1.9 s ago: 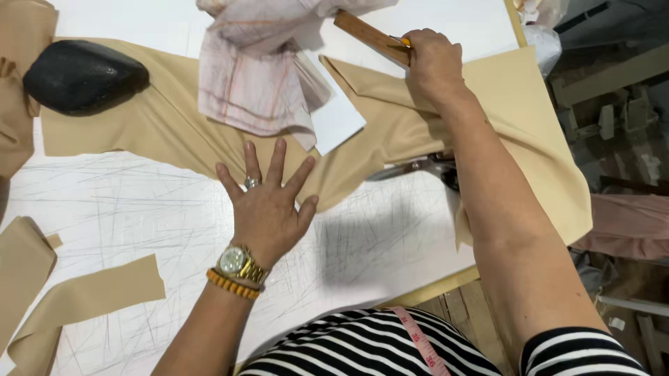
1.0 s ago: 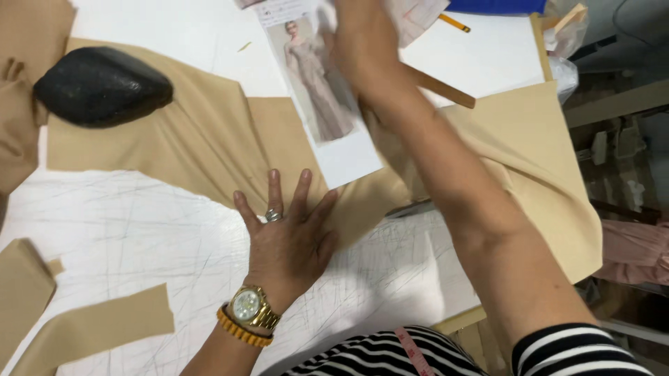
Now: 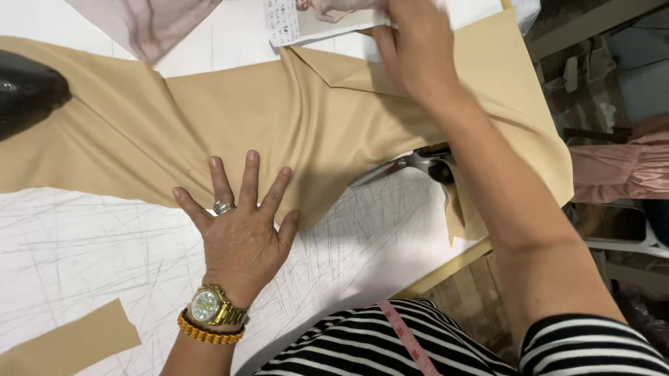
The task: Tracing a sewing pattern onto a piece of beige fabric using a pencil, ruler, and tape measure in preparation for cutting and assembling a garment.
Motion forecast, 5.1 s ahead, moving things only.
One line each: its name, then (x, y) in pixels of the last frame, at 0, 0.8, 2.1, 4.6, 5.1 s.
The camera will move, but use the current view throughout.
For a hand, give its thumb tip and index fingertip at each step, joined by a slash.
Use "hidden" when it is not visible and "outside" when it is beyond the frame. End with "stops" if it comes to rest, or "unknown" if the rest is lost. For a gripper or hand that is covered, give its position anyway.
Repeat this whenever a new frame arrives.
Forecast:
large beige fabric piece: (350, 131) (350, 131) (371, 227) outside (410, 157)
black stone weight: (21, 92) (21, 92) (38, 95) hidden hidden
black-handled scissors: (413, 162) (384, 192) (383, 54) stops
left hand: (297, 214)/(289, 171) (298, 237)/(289, 192) (105, 123)/(41, 62) unknown

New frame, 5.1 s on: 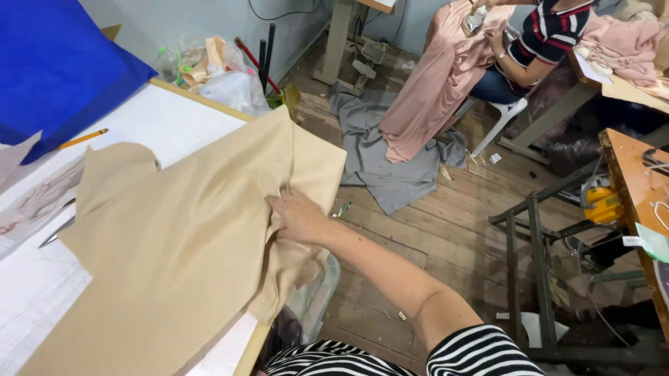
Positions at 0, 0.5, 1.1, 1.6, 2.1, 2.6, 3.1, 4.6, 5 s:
large beige fabric piece: (178, 245) (95, 225) (136, 294) (113, 298) (142, 319) (211, 232) stops
marked white pattern piece: (13, 159) (13, 159) (13, 159) (13, 159) (13, 159) (13, 159) (13, 159) (21, 357) outside
right hand: (276, 237)/(267, 198) (241, 119)/(226, 105) (237, 244)/(225, 235) (238, 251)/(229, 242) (190, 261)/(188, 254) (182, 260)/(179, 226) (184, 262)/(178, 226) (154, 257)/(114, 304) (133, 369)/outside

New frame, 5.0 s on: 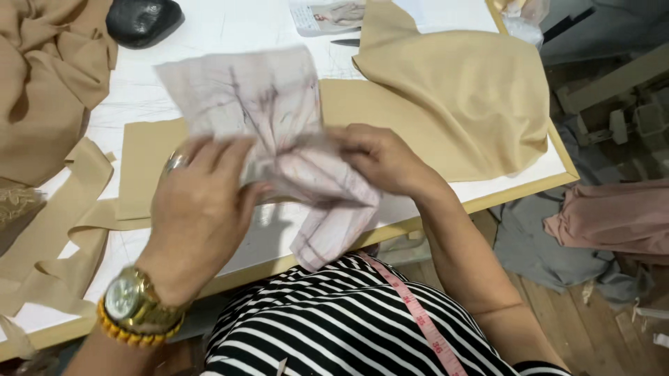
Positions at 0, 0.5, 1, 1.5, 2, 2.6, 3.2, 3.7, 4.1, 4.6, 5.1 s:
marked white pattern piece: (277, 151) (343, 169) (319, 64) (271, 141) (261, 137) (282, 149) (281, 147) (272, 144) (269, 122) (264, 156) (258, 157)
beige fabric scrap strip: (99, 217) (99, 217) (99, 217) (99, 217) (99, 217) (129, 239) (101, 212) (76, 187) stops
beige fabric scrap strip: (57, 209) (57, 209) (57, 209) (57, 209) (57, 209) outside (0, 284) (4, 250) stops
left hand: (269, 190)/(260, 151) (262, 154)/(244, 145) unknown
right hand: (348, 159)/(324, 134) (407, 137)/(388, 113) (499, 88)/(474, 79) (407, 175)/(394, 163) (413, 170)/(399, 161) (428, 176)/(412, 162) (425, 176)/(410, 162) (441, 124)/(432, 119) (452, 102)/(445, 99) (418, 182)/(402, 172) (430, 158)/(416, 151)

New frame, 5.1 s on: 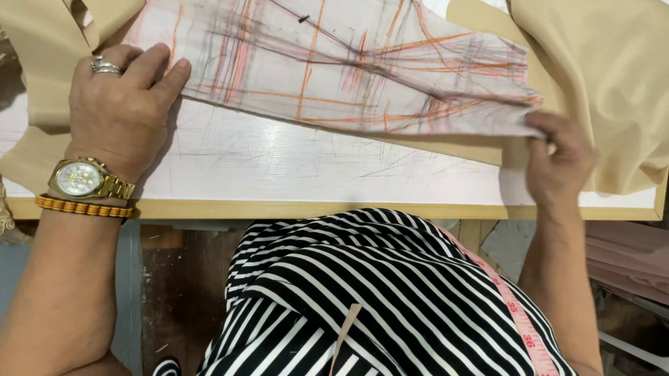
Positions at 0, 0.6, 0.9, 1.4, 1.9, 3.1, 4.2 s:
left hand: (166, 76)/(184, 64) (172, 82)/(189, 65) (160, 87)/(184, 67) (160, 81)/(178, 66) (156, 85)/(182, 65) (164, 70)/(186, 77) (174, 72)/(188, 69)
right hand: (543, 133)/(533, 120) (518, 157)/(506, 142) (524, 157)/(512, 140) (530, 155)/(517, 144) (520, 162)/(507, 148) (521, 157)/(508, 145) (521, 156)/(508, 141)

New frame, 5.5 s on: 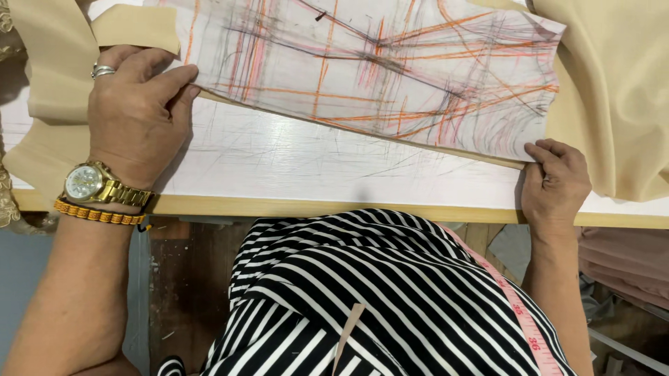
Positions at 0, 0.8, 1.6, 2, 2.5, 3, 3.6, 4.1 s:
marked white pattern piece: (355, 60) (348, 58) (354, 46) stops
left hand: (190, 83)/(191, 71) (305, 89)/(299, 48) (410, 107)/(419, 63) (424, 112)/(420, 55) (380, 48)/outside (349, 59)/(310, 2) (341, 63)/(308, 7) (336, 62)/(304, 7)
right hand: (544, 163)/(530, 145) (538, 163)/(531, 149) (406, 81)/(396, 53) (409, 85)/(428, 43) (507, 53)/(541, 20) (514, 42)/(543, 22) outside outside

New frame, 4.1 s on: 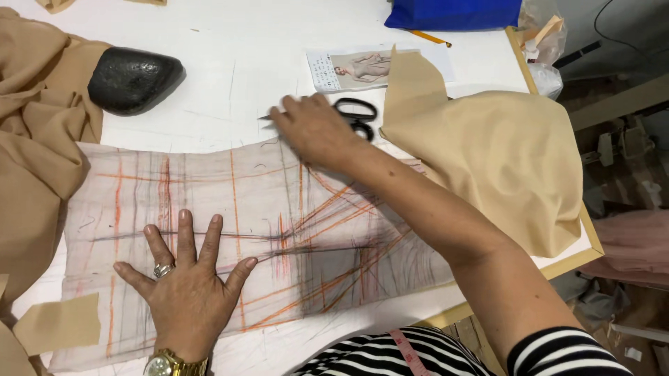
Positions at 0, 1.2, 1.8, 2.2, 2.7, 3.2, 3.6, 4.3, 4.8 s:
black stone weight: (134, 80) (134, 80) (134, 80) (134, 80) (149, 68) (196, 115) (220, 110) (142, 216) (140, 258)
black-handled scissors: (337, 117) (343, 73) stops
yellow pencil: (430, 38) (430, 38) (412, 35) (445, 14) (416, 140) (390, 254) (391, 255) (390, 258) outside
left hand: (254, 261)/(218, 218) (257, 258)/(220, 216) (259, 260)/(219, 214) (212, 150)/(170, 94) (178, 82)/(140, 49) (229, 125)/(201, 89) (249, 129)/(225, 83) (181, 209)/(136, 176) (365, 224)/(353, 175)
right hand: (284, 136)/(279, 120) (429, 37)/(428, 34) (421, 35)/(425, 35) (448, 25)/(449, 22) (395, 252)/(388, 239) (391, 248)/(383, 238) (394, 250)/(385, 238) (392, 252)/(383, 240) outside

